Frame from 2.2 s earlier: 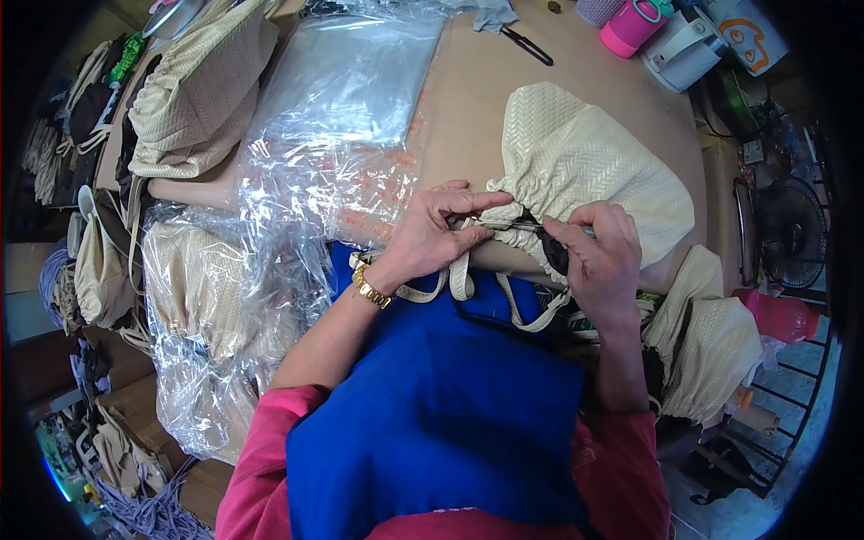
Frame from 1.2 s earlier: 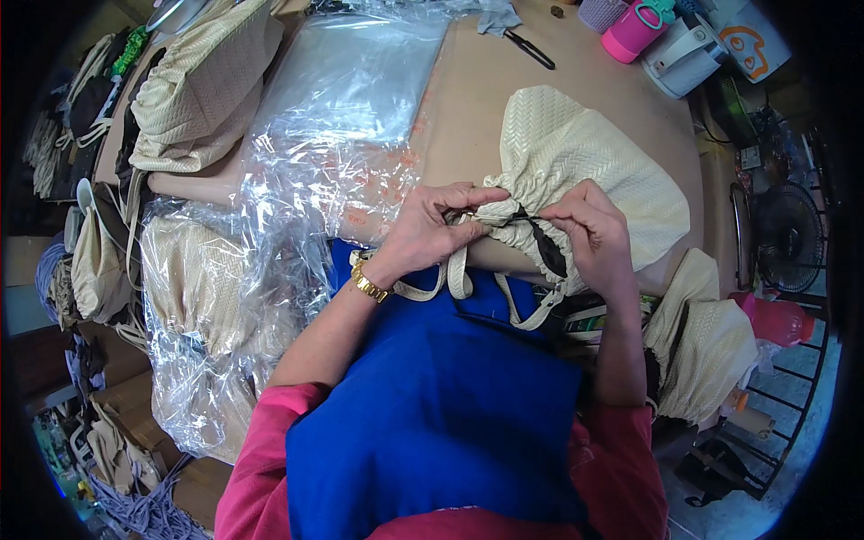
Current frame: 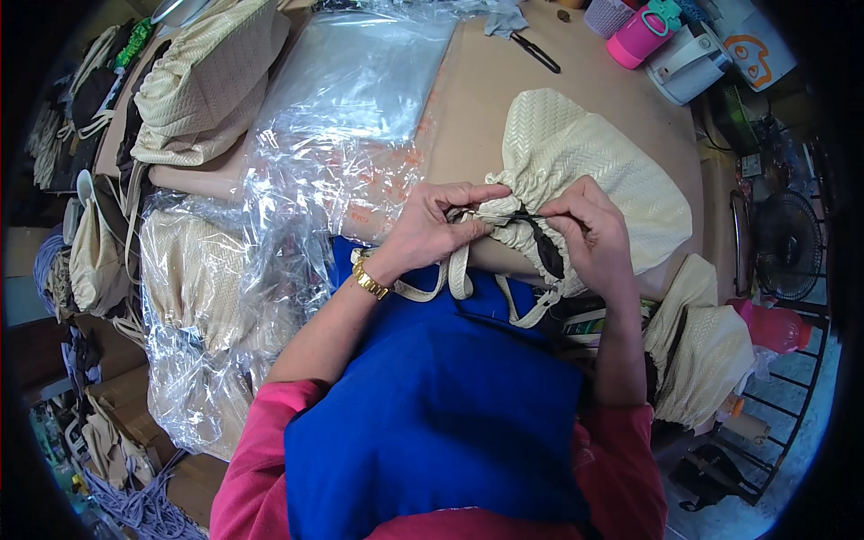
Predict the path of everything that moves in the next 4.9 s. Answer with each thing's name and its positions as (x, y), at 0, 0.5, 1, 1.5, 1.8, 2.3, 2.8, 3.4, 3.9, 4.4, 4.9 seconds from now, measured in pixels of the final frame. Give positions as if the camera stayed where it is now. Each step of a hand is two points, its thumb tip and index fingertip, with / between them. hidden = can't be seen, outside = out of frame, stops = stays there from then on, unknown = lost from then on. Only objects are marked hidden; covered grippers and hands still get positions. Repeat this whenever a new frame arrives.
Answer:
cream woven drawstring bag: (572, 175) (579, 177) (567, 170) (516, 168) (523, 173) (525, 180) (539, 163) (538, 173) (543, 172) (522, 197) (495, 180)
thin metal awl tool: (537, 216) (543, 215) (524, 210) (514, 182) (516, 186) (528, 180) (520, 207) (540, 209) (529, 214) (510, 203) (488, 190)
left hand: (485, 232)/(502, 194) (483, 227)/(502, 193) (478, 227)/(495, 192) (471, 207)/(482, 158) (491, 203)/(493, 160) (490, 208)/(492, 166) (471, 233)/(479, 184) (467, 235)/(480, 188) (473, 233)/(487, 187) (494, 220)/(499, 174) (480, 208)/(480, 165)
right hand: (554, 218)/(547, 211) (562, 222)/(556, 213) (561, 216)/(548, 209) (532, 197)/(513, 178) (546, 205)/(522, 185) (554, 186)/(542, 177) (540, 207)/(531, 200) (554, 213)/(549, 204) (552, 214)/(548, 207) (547, 208)/(523, 191) (521, 182)/(497, 164)

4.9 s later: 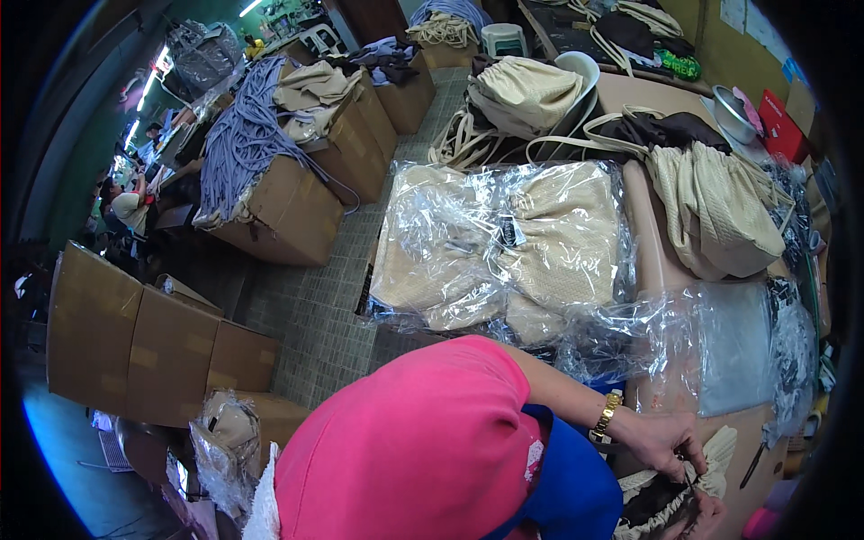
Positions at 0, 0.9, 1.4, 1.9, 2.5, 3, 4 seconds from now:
thin metal awl tool: (690, 483) (686, 489) (674, 497) (675, 497) (670, 490) stops
left hand: (672, 481)/(695, 470) (666, 481)/(699, 476) (657, 464)/(690, 466) stops
right hand: (696, 500)/(706, 483) (685, 507)/(693, 492) (669, 519)/(683, 506) (667, 520)/(683, 504) (660, 521)/(675, 498) (670, 505)/(675, 492) (674, 497)/(681, 491)

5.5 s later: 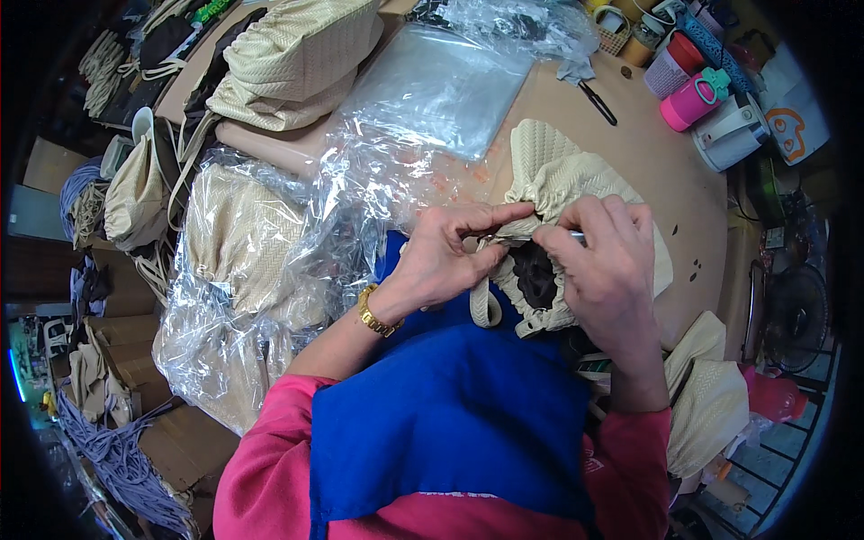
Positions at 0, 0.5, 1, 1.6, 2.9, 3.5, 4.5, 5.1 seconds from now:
cream woven drawstring bag: (567, 197) (575, 200) (573, 197) (574, 196) (577, 202) (564, 195) (578, 210) (583, 206)
thin metal awl tool: (543, 238) (541, 232) (550, 234) (545, 230) (552, 233) (546, 242) (568, 237) (568, 252)
left hand: (500, 251)/(525, 209) (505, 250)/(516, 205) (507, 250)/(518, 205) (512, 248)/(522, 200) (502, 250)/(523, 197) (499, 252)/(529, 216) (479, 241)/(522, 207) (523, 273)/(537, 205)
right hand: (564, 248)/(548, 233) (558, 234)/(558, 228) (557, 239)/(558, 232) (559, 229)/(560, 223) (561, 242)/(563, 228) (560, 253)/(552, 242) (573, 239)/(570, 233) (555, 234)/(557, 206)

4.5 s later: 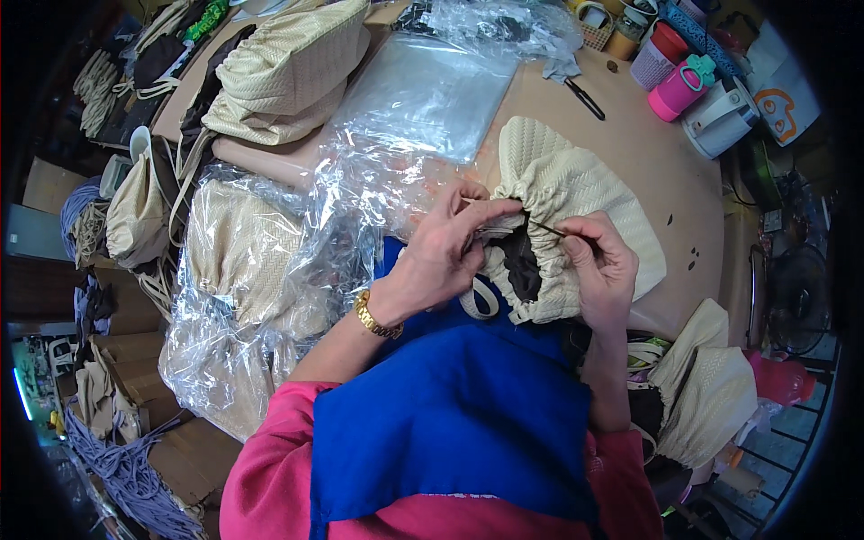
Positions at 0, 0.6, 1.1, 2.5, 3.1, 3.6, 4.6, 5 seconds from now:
left hand: (472, 242)/(512, 206) (517, 271)/(526, 203) (505, 254)/(512, 213) (516, 249)/(506, 234) (517, 249)/(507, 235) (517, 252)/(507, 236) (518, 257)/(505, 236) (518, 260)/(506, 239)
right hand: (565, 234)/(561, 229) (547, 231)/(546, 203) (538, 248)/(557, 212) (599, 249)/(581, 227) (590, 250)/(573, 230) (586, 248)/(557, 228) (574, 250)/(548, 232) (576, 257)/(549, 238)

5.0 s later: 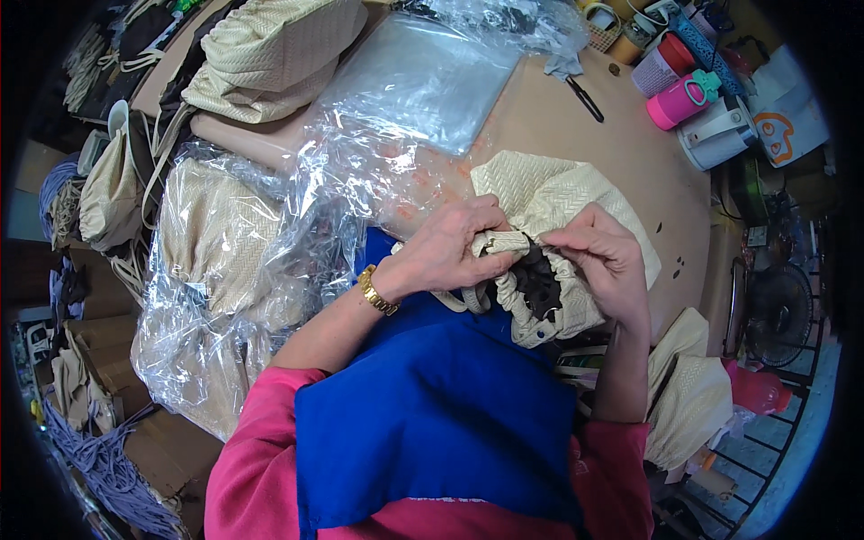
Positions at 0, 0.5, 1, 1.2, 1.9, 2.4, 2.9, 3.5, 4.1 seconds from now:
cream woven drawstring bag: (553, 216) (553, 217) (548, 213) (550, 213) (571, 240) (566, 175) (639, 190) (605, 176) (573, 202)
thin metal awl tool: (543, 240) (547, 243) (539, 242) (525, 240) (613, 290) (631, 265) (657, 264) (594, 220) (574, 180)
left hand: (509, 260)/(497, 237) (511, 257)/(496, 234) (508, 259)/(491, 239) (505, 260)/(490, 239) (523, 289)/(550, 218) (529, 198)/(562, 161) (676, 151)/(702, 147) (534, 197)/(534, 139) (529, 246)/(545, 210)
right hand: (569, 261)/(545, 241) (568, 260)/(544, 236) (557, 251)/(535, 230) (556, 244)/(536, 231) (582, 279)/(597, 269) (597, 259)/(628, 237) (624, 249)/(666, 221) (593, 204)/(608, 195) (552, 178)/(561, 171)

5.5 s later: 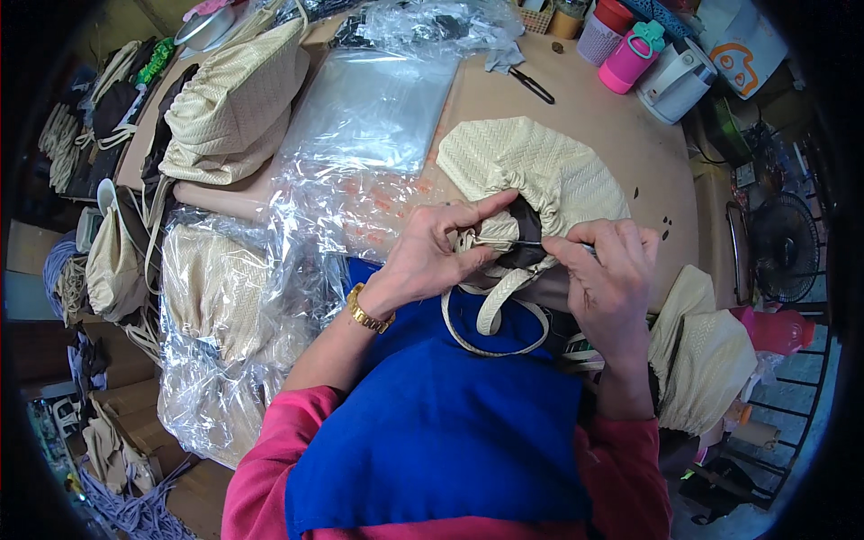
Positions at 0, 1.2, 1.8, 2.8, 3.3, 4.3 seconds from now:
thin metal awl tool: (551, 244) (541, 236) (546, 245) (540, 238) (544, 238) (528, 228)
right hand: (568, 260)/(556, 240) (575, 249)/(551, 232) (568, 261)/(548, 240) (580, 250)/(556, 233) (569, 258)/(548, 234) (563, 243)/(534, 224)

